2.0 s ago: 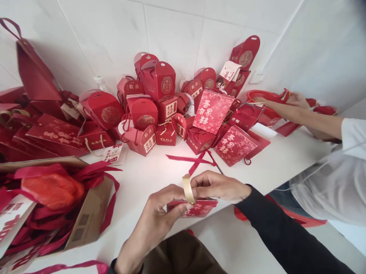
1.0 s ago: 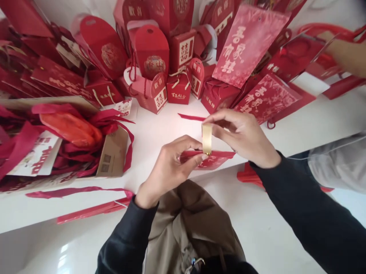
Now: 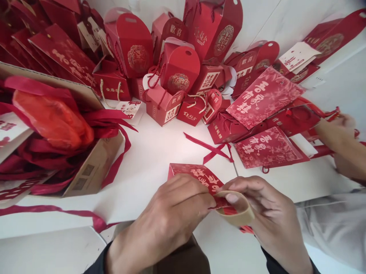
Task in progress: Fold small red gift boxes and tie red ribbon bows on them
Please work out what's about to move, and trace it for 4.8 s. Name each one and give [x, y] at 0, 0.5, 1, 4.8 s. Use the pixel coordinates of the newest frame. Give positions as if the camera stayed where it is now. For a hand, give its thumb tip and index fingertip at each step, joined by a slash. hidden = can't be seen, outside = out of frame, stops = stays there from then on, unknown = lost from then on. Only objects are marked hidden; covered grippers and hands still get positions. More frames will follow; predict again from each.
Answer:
red floral gift pouch with gold handle: [201, 183] [199, 181] [201, 184] outside
left hand: [209, 210]/[221, 211] [208, 210]/[219, 204] [206, 208]/[211, 201] outside
right hand: [227, 194]/[228, 193] [223, 200]/[222, 200] [225, 206]/[222, 208] unknown

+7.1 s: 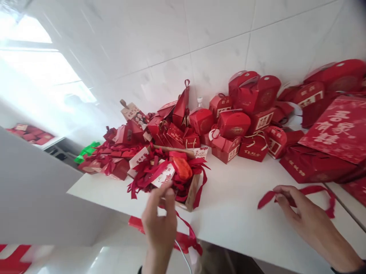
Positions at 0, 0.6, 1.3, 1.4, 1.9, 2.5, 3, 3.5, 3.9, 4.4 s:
red satin ribbon: [303, 191] [301, 193] [307, 192] [302, 192] [302, 200] [302, 210] [302, 208] [296, 203] [271, 199] [261, 198]
small red gift box with cord handles: [233, 125] [233, 125] [237, 120] [248, 162] [261, 221] [265, 219] [269, 217] [275, 219] [277, 221] [266, 220]
left hand: [172, 193]/[173, 185] [226, 161]/[229, 151] [229, 111]/[232, 108] [240, 160]/[249, 159] [288, 260]/[285, 239] [267, 235]/[256, 204] [277, 218]/[285, 213] [285, 214]/[290, 217] [274, 210]/[279, 211] [248, 210]/[240, 194]
right hand: [278, 197]/[277, 195] [278, 200]/[274, 203] [284, 198]/[276, 203] [296, 202]/[285, 202] unknown

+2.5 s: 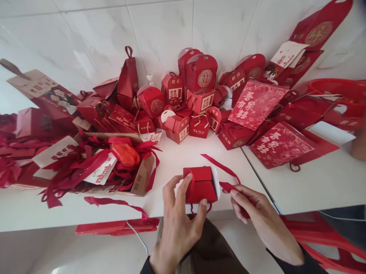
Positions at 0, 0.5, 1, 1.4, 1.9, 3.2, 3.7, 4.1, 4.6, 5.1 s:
red satin ribbon: [226, 170] [229, 167] [227, 164] [211, 165] [200, 168] [167, 173] [167, 178] [160, 171] [184, 172] [215, 178]
small red gift box with cord handles: [200, 185] [203, 182] [206, 182] [205, 184] [199, 186] [200, 184] [195, 191] [192, 196] [197, 187] [198, 188]
left hand: [199, 197]/[191, 175] [207, 181]/[212, 175] [211, 176]/[214, 178] [202, 176]/[205, 175] [186, 182]/[181, 170] [130, 177]/[129, 178] [186, 176]/[188, 175] [173, 169]/[183, 171] [176, 164]/[180, 164] [192, 162]/[195, 177]
right hand: [229, 188]/[228, 202] [228, 178]/[223, 190] [222, 174]/[225, 190] [212, 172]/[207, 171] [198, 177]/[199, 184] [213, 179]/[212, 161] [171, 181]/[170, 175] unknown

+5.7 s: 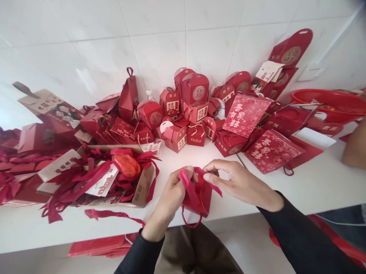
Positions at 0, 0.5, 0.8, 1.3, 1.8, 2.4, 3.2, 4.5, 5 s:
red satin ribbon: [193, 183] [190, 190] [201, 191] [193, 189] [198, 189] [197, 187] [201, 183] [197, 178] [198, 181]
small red gift box with cord handles: [198, 194] [199, 196] [199, 198] [199, 193] [201, 194] [201, 190] [204, 188] [203, 189] [204, 192]
left hand: [196, 166]/[197, 184] [194, 181]/[200, 179] [186, 182]/[201, 172] [187, 186]/[187, 186] [177, 186]/[180, 183] [174, 181]/[175, 186] [196, 173]/[195, 185] [192, 171]/[193, 172] [208, 182]/[213, 179]
right hand: [203, 175]/[202, 177] [209, 170]/[201, 172] [197, 179]/[193, 182] [214, 174]/[213, 179] [221, 185]/[225, 193] [223, 177]/[224, 181] [217, 177]/[217, 181] [214, 177]/[207, 179] [204, 176]/[201, 179]

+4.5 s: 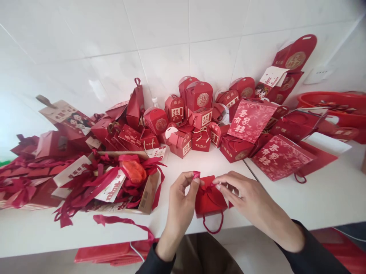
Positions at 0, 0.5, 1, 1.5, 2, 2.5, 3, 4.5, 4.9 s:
red satin ribbon: [203, 185] [204, 189] [210, 187] [207, 191] [206, 186] [205, 185] [205, 187] [205, 185] [207, 193]
left hand: [198, 178]/[199, 179] [215, 190]/[220, 186] [208, 178]/[208, 193] [201, 176]/[202, 184] [205, 186]/[202, 182] [204, 187]/[206, 180] [206, 187]/[207, 184] [198, 190]/[204, 178] [198, 190]/[200, 184]
right hand: [220, 185]/[213, 187] [211, 183]/[208, 186] [214, 179]/[210, 180] [209, 189]/[208, 190] [210, 195]/[207, 184] [213, 187]/[209, 185] [209, 188]/[208, 187] [209, 187]/[206, 186] [208, 186]/[206, 192]

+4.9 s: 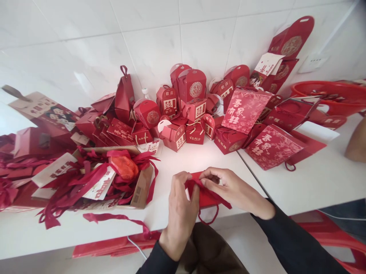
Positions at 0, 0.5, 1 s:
left hand: [191, 183]/[193, 177] [191, 183]/[195, 180] [181, 195]/[186, 198]
right hand: [201, 179]/[199, 184] [202, 178]/[202, 184] [211, 173]/[213, 180]

